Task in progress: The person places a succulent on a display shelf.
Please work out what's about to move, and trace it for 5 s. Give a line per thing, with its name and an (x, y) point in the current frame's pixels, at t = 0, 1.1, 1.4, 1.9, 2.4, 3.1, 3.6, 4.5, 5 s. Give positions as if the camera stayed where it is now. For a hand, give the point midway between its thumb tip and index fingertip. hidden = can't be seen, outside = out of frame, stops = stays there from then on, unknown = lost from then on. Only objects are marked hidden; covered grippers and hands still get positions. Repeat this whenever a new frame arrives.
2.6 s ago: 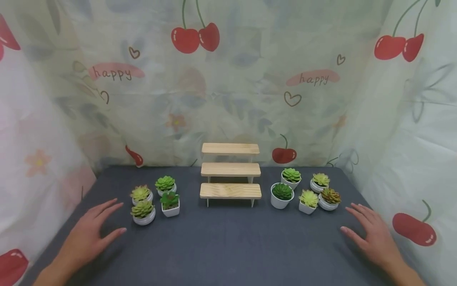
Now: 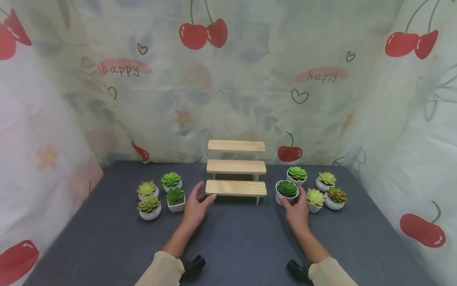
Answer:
dark green succulent in round white pot: (286, 192) (284, 184) (282, 175) (278, 157) (271, 143) (264, 139) (258, 137) stops
right hand: (287, 189) (286, 181) (284, 173) (279, 154) (272, 139) (265, 135) (260, 133) (260, 133) (266, 137)

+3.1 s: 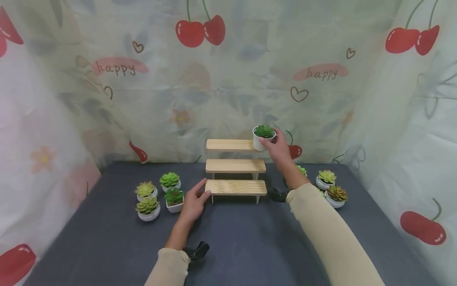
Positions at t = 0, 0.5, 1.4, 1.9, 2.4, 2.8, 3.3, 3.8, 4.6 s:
right hand: (265, 133) (260, 131) (259, 132) (266, 136) (275, 149) (285, 161) (306, 177) (324, 191) (320, 202)

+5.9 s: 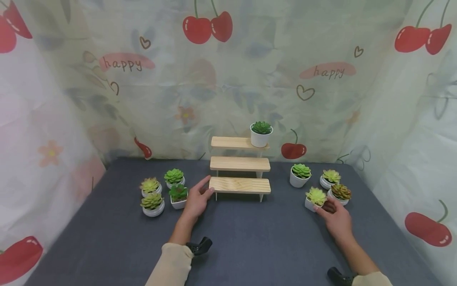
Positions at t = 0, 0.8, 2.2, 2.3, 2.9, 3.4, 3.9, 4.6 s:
pale green succulent in square white pot: (315, 199) (297, 192) (276, 161) (273, 160) (266, 158) (263, 157) (261, 156) (257, 156)
right hand: (317, 199) (299, 192) (278, 162) (275, 161) (269, 158) (267, 157) (264, 156) (261, 157)

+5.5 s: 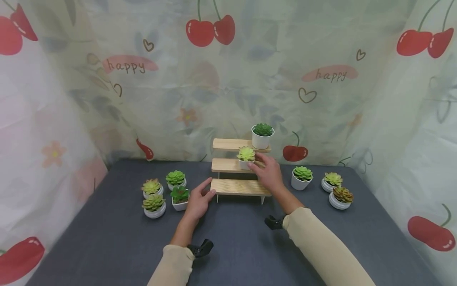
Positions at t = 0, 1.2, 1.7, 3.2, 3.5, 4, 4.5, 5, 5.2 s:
bright green succulent in round white pot: (302, 177) (302, 177) (302, 177) (302, 177) (302, 177) (301, 178) (295, 172) (287, 164) (283, 162)
right hand: (250, 157) (265, 159) (285, 161) (303, 173) (301, 174) (300, 174) (295, 167) (287, 160) (284, 159)

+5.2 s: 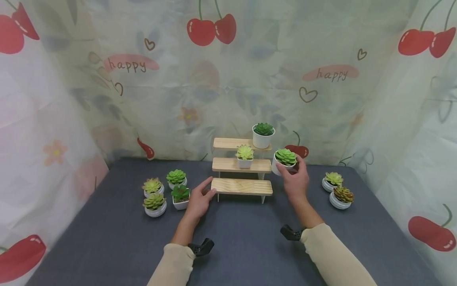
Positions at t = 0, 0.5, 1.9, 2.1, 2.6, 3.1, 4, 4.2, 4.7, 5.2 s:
bright green succulent in round white pot: (283, 161) (273, 160) (267, 156) stops
right hand: (284, 158) (274, 157) (269, 158) (270, 160) (282, 169) (296, 176) (345, 187) (350, 189) (348, 195) (341, 196)

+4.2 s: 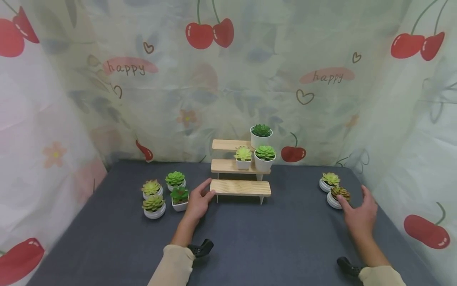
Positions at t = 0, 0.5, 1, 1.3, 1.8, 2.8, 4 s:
reddish-brown succulent in low white pot: (338, 198) (338, 198) (338, 198) (336, 197) (326, 198) (301, 196) (282, 191)
right hand: (347, 189) (345, 194) (338, 196) (337, 197) (325, 198) (302, 195) (282, 191)

